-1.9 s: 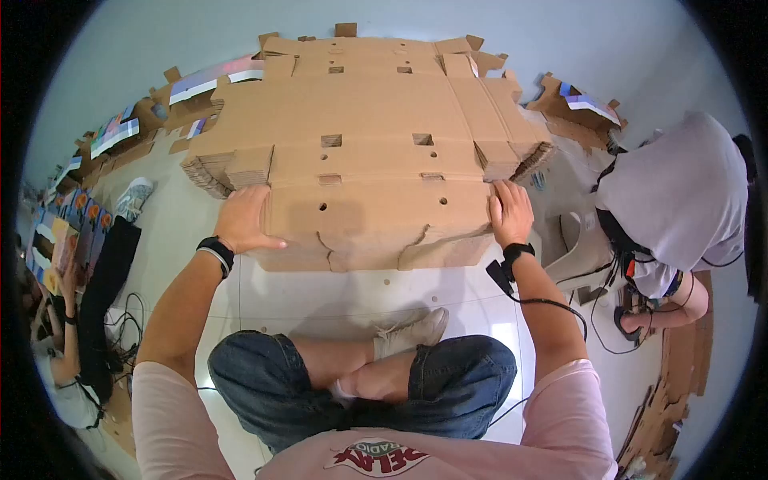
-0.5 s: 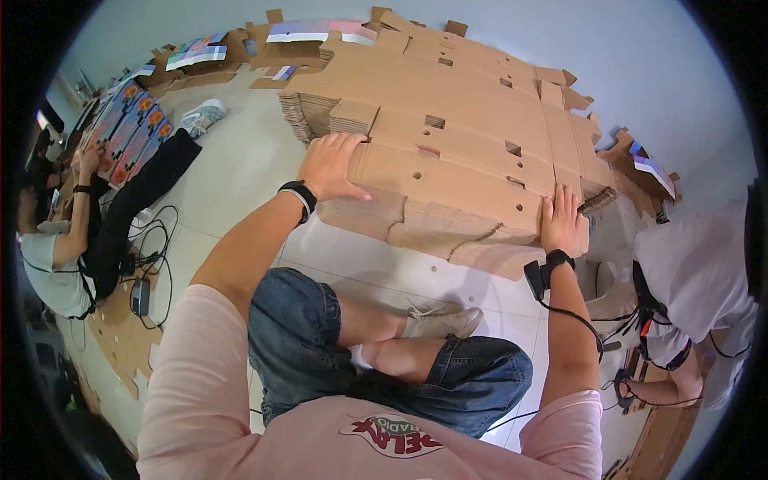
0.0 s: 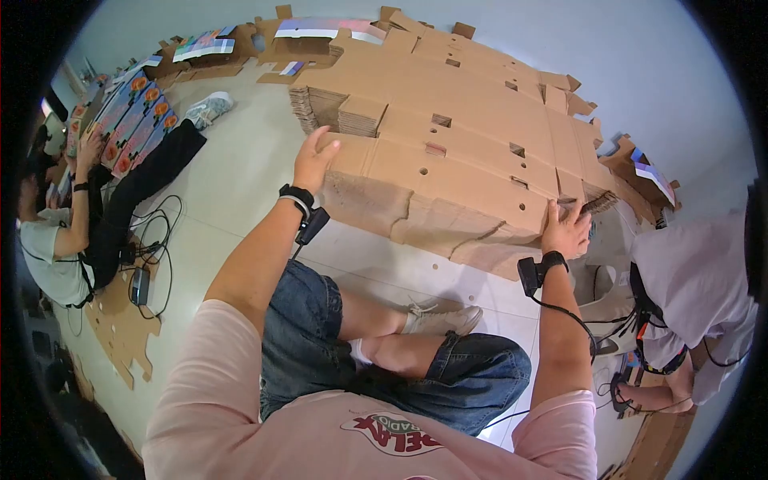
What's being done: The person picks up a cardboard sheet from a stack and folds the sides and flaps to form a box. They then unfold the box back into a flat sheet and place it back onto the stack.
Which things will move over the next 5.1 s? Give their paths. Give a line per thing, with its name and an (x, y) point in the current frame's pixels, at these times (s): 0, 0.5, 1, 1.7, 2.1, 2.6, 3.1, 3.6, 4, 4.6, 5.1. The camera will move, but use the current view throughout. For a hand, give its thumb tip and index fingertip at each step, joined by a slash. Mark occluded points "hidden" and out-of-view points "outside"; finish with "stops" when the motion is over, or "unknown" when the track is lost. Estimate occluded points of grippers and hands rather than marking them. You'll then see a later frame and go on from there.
colorful peach-print cardboard box: hidden (237, 152) (237, 152) (237, 152) (237, 152) (237, 152) (241, 145) (244, 157) (256, 189) (202, 189) (422, 244)
left hand: (338, 141)/(330, 128) (335, 139)/(333, 135) (331, 155)/(331, 136) (361, 188)/(351, 154) (304, 186)/(301, 187) (292, 178)/(280, 173) (234, 193)/(218, 171) (252, 203)/(230, 178) (279, 254)/(253, 215) (226, 240)/(188, 201) (433, 337)/(426, 266)
right hand: (554, 203)/(580, 203) (563, 212)/(577, 213) (562, 223)/(577, 214) (550, 239)/(576, 230) (543, 267)/(576, 265) (470, 165)/(487, 147) (470, 166)/(488, 146) unknown

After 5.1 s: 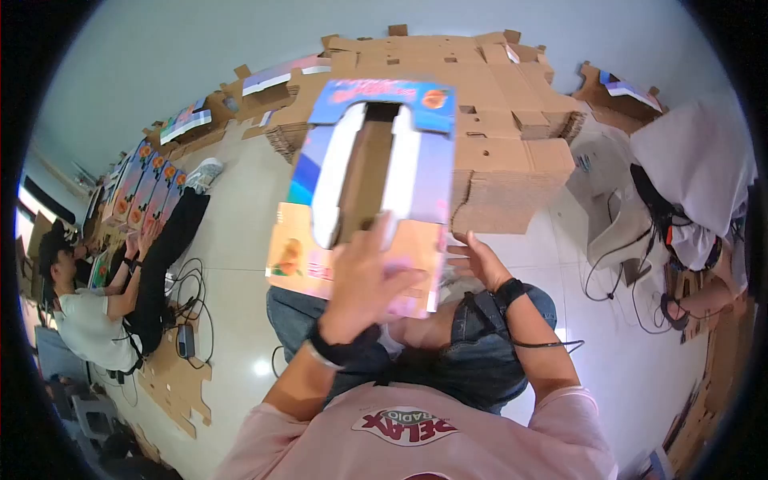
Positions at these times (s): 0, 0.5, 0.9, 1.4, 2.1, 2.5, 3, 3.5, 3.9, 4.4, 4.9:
colorful peach-print cardboard box: (367, 192) (433, 206) (431, 206) (441, 208) (444, 207) (445, 208) (443, 208) (440, 207) (422, 218) (414, 223) (406, 224)
left hand: (417, 277)/(386, 214) (465, 297)/(467, 242) (451, 308)/(459, 252) (451, 296)/(455, 251) (501, 293)/(484, 280) (498, 294)/(484, 288) (493, 291)/(489, 267) (461, 286)/(467, 255) (333, 256)/(345, 252) (340, 286)/(354, 267) (338, 296)/(355, 271)
right hand: (465, 232)/(452, 240) (511, 219)/(479, 220) (508, 233)/(492, 209) (495, 243)/(496, 206) (484, 246)/(497, 205) (486, 244)/(498, 206) (493, 246)/(500, 209) (478, 280)/(496, 213) (481, 279)/(487, 214) (482, 274)/(481, 224) (484, 272)/(478, 236)

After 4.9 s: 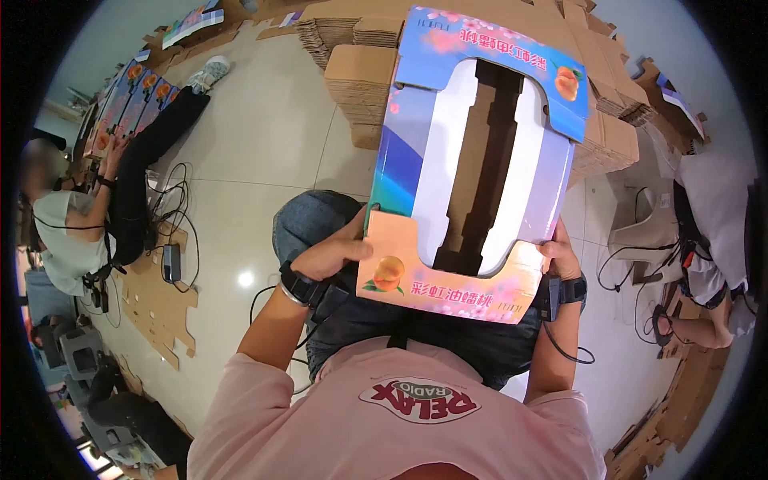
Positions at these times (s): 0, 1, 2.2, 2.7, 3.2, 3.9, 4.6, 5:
colorful peach-print cardboard box: (475, 168) (496, 159) (484, 160) stops
left hand: (371, 242)/(388, 207) (425, 261)/(421, 202) (417, 284)/(411, 210) (414, 283)/(408, 213) (410, 275)/(409, 219) (412, 286)/(405, 216) (406, 277)/(406, 229) (403, 272)/(401, 224)
right hand: (542, 246)/(533, 198) (446, 254)/(453, 189) (387, 255)/(411, 243) (388, 258)/(406, 249) (384, 258)/(406, 251) (386, 260)/(405, 257) (384, 254)/(393, 230) (401, 250)/(404, 224)

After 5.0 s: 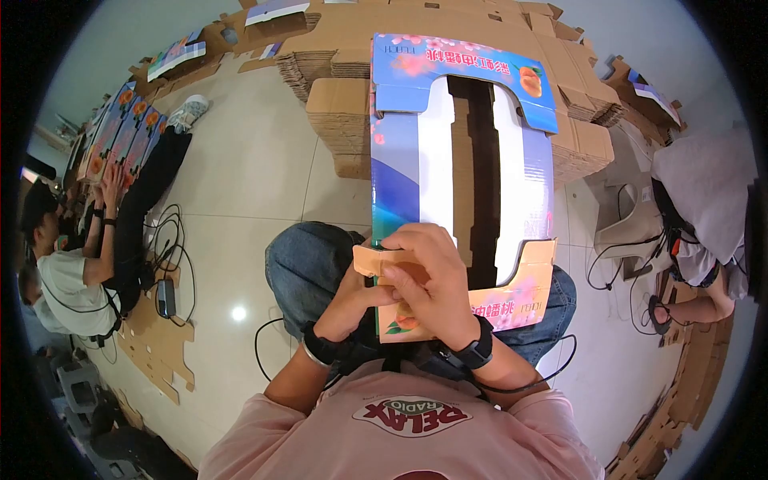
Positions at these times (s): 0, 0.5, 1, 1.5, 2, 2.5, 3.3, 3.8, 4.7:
colorful peach-print cardboard box: (464, 182) (466, 183) (476, 170) (441, 152) (434, 156) (433, 157) (457, 139) (476, 154) (480, 151)
left hand: (395, 292)/(390, 247) (398, 285)/(396, 245) (397, 282)/(383, 227) (472, 272)/(468, 249) (297, 178)/(288, 166) (294, 135)/(310, 129) (445, 274)/(438, 246) (499, 328)/(500, 313) (525, 247)/(539, 218)
right hand: (391, 270)/(392, 245) (507, 328)/(478, 303) (461, 365)/(461, 308) (485, 278)/(480, 252) (490, 284)/(489, 252) (495, 285)/(490, 254) (470, 275)/(464, 232) (493, 279)/(492, 236) (488, 284)/(490, 240)

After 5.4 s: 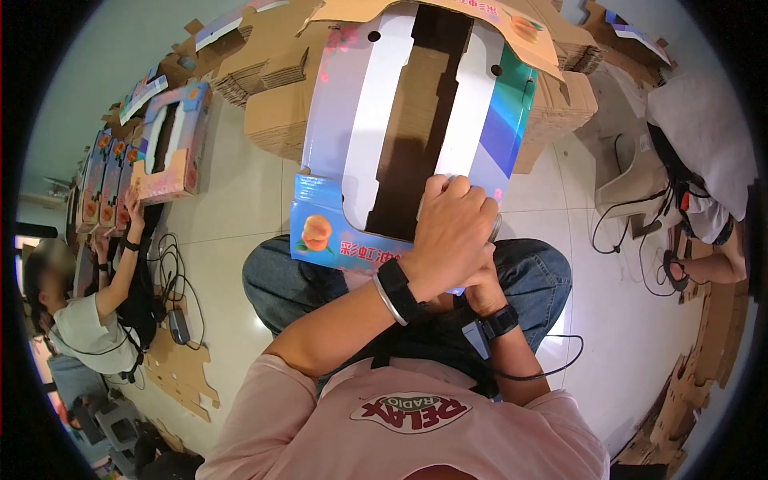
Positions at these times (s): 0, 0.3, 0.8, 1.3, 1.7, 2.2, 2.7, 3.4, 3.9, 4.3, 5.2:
colorful peach-print cardboard box: (418, 138) (421, 138) (421, 138) (423, 137) (416, 132) (409, 131) (392, 128) (391, 134) (394, 130) (413, 126) (401, 156)
left hand: (487, 246)/(484, 218) (489, 238)/(488, 223) (491, 247)/(489, 238) (380, 231)/(359, 192) (330, 237)/(309, 190) (333, 246)/(320, 201) (339, 246)/(320, 198) (340, 251)/(318, 195) (341, 248)/(325, 197) (339, 247)/(328, 196) (321, 270)/(331, 240)
right hand: (452, 279)/(454, 232) (450, 283)/(455, 237) (450, 288)/(448, 240) (455, 280)/(450, 234) (452, 279)/(448, 233) (464, 251)/(502, 215) (327, 219)/(325, 192) (305, 225)/(313, 213) (342, 246)/(345, 203) (464, 232)/(522, 175) (419, 287)/(421, 260)

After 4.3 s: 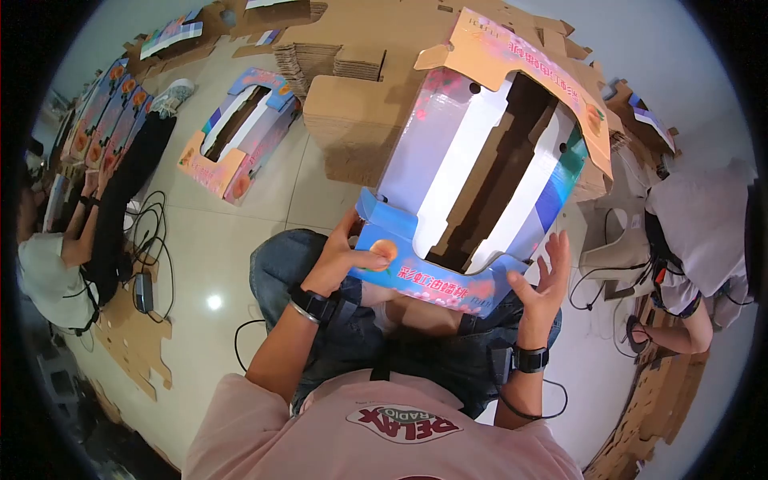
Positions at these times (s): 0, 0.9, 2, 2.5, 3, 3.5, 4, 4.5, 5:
colorful peach-print cardboard box: (482, 168) (467, 192) (435, 190) (433, 182) (425, 188) (422, 180) (421, 178) (419, 180) (436, 182)
left hand: (385, 259)/(375, 205) (363, 277)/(371, 249) (277, 225)/(294, 208) (283, 226)/(294, 209) (289, 234)/(299, 214) (285, 228)/(299, 212) (283, 224)/(301, 211) (283, 223)/(297, 211) (287, 222)/(303, 206)
right hand: (507, 271)/(557, 235) (456, 311)/(458, 287) (563, 209)/(581, 184) (572, 186)/(575, 175) (571, 178)/(582, 161) (511, 116)/(543, 56) (506, 110)/(529, 65) (520, 120)/(536, 100) (553, 150)/(555, 118)

